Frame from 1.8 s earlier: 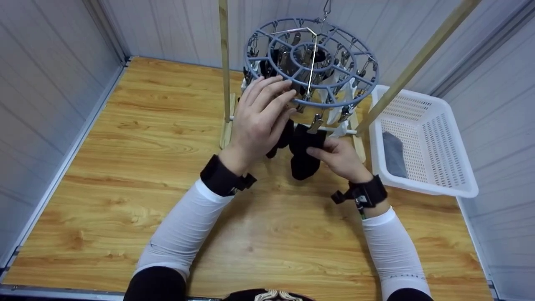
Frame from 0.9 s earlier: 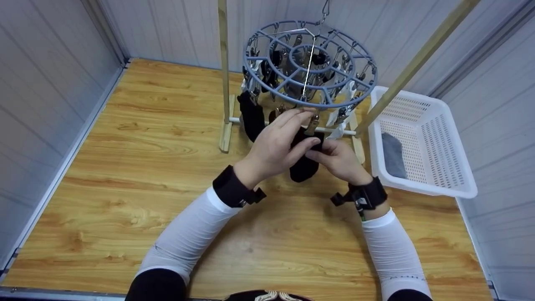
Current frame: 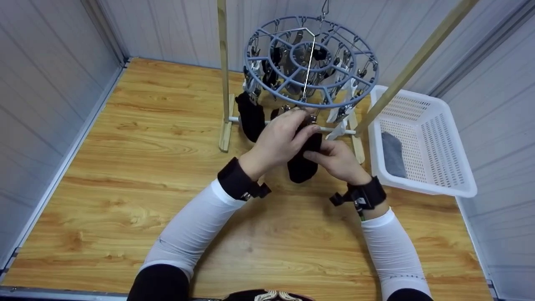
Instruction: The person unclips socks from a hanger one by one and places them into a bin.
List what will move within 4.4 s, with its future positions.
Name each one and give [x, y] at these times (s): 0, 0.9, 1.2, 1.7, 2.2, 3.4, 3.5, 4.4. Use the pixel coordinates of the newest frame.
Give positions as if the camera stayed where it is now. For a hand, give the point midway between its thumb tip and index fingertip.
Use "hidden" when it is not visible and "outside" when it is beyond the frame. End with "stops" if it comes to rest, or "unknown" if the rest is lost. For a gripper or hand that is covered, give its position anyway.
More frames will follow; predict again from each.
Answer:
black sock: [304, 158] [305, 159] [307, 160] [309, 161] [310, 161] [323, 161] [323, 160] [329, 159]
left hand: [314, 121] [312, 121] [313, 122] [313, 120] [314, 120] [316, 119] [317, 116] [304, 99]
right hand: [300, 150] [301, 149] [302, 149] [304, 150] [306, 152] [322, 155] [323, 155] [326, 154]

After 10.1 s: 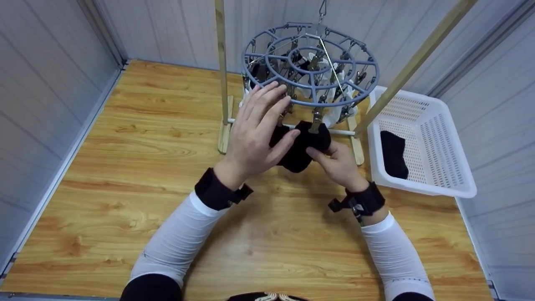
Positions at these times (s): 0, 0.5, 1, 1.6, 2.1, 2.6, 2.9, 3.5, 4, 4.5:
black sock: [303, 146] [311, 142] [309, 145] [302, 146] [303, 148] [303, 148] [303, 150] [312, 153] [322, 155] [335, 148]
left hand: [290, 112] [307, 128] [309, 117] [312, 109] [313, 114] stops
right hand: [305, 147] [305, 145] [303, 145] [302, 143] [303, 146] [303, 146] [304, 147] [311, 153] [320, 156] [334, 151]

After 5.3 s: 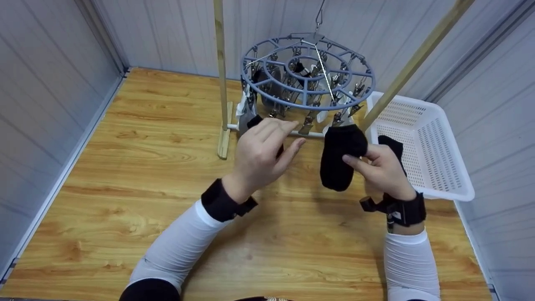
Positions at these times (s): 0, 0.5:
left hand: [298, 128] [281, 108]

